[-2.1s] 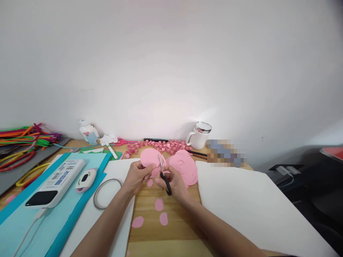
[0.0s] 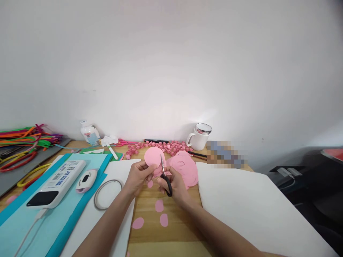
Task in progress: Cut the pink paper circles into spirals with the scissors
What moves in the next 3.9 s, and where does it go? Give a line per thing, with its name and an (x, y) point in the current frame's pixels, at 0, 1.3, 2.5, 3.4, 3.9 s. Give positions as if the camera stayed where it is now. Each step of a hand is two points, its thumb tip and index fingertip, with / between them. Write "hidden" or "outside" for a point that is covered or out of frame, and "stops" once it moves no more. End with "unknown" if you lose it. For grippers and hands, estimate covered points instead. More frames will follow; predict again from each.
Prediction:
left hand: (159, 166)/(153, 172) (158, 167)/(151, 173) (159, 167)/(150, 174) (154, 161)/(151, 168) (158, 165)/(151, 174)

